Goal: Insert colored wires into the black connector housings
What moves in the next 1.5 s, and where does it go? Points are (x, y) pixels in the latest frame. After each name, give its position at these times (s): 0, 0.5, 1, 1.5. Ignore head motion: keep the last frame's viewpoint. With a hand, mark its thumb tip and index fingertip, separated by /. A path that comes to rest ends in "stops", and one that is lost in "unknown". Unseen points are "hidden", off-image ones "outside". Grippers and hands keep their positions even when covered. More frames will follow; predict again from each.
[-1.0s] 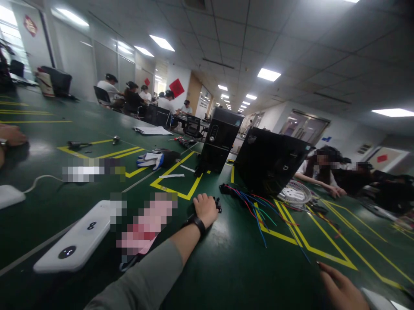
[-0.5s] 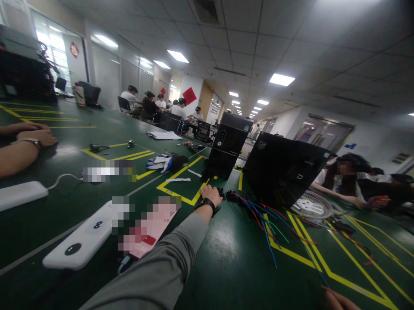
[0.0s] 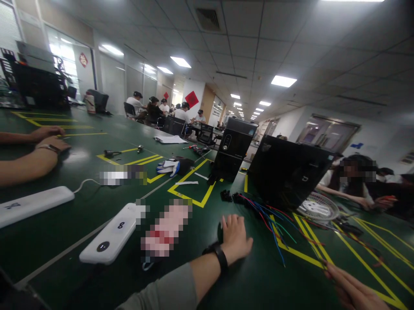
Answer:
left hand: (252, 239)/(243, 220) (259, 294)/(250, 270) unknown
right hand: (328, 267)/(321, 266) (240, 186)/(242, 185) (230, 191)/(231, 189) (230, 191)/(232, 189)

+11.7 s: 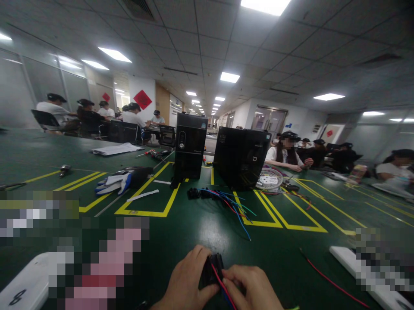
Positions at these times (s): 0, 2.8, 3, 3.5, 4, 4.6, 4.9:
right hand: (226, 280)/(224, 293) (229, 281)/(229, 294) (235, 274)/(227, 278) (233, 281)/(232, 289) (230, 278)/(222, 280) (226, 279)/(221, 282) (225, 282)/(221, 289)

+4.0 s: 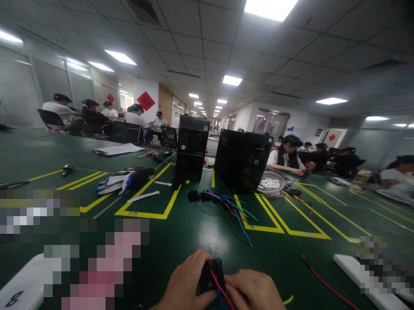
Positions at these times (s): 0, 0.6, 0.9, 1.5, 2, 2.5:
right hand: (230, 285)/(222, 286) (225, 285)/(220, 288) (224, 289)/(220, 297) (225, 283)/(223, 296) (225, 283)/(227, 295) (221, 289)/(222, 300)

